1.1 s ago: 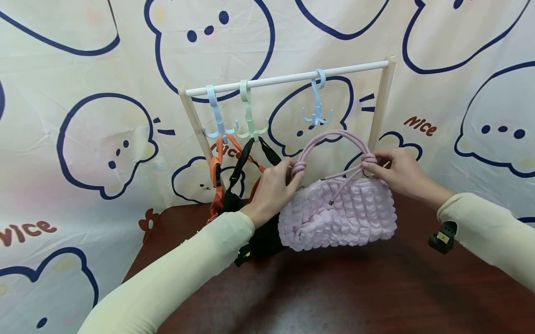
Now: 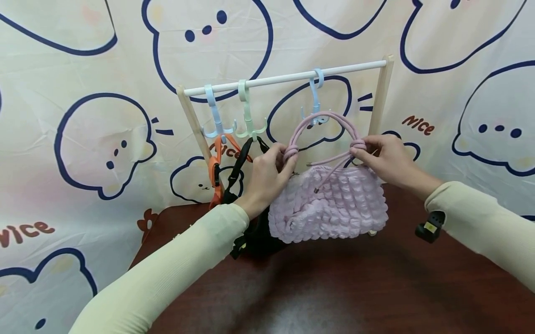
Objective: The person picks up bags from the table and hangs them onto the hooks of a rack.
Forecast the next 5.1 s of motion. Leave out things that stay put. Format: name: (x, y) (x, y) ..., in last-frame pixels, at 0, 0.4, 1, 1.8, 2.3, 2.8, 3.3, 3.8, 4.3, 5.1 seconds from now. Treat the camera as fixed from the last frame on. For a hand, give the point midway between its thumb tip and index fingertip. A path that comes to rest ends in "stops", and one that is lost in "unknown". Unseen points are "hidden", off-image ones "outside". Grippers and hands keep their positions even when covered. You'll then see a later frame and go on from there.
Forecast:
left hand: (289, 157) (287, 151) (286, 145) (286, 146) (286, 151) (287, 154) (288, 157) (289, 161) stops
right hand: (347, 151) (343, 148) (336, 148) (335, 150) (335, 153) (334, 157) (337, 161) (337, 163) stops

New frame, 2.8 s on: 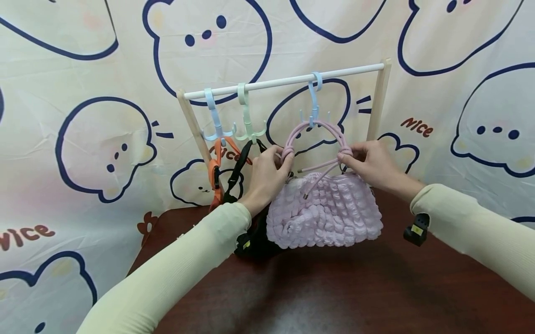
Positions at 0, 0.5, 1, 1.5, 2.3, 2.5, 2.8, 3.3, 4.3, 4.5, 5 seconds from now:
left hand: (286, 156) (287, 159) (289, 163) (290, 166) stops

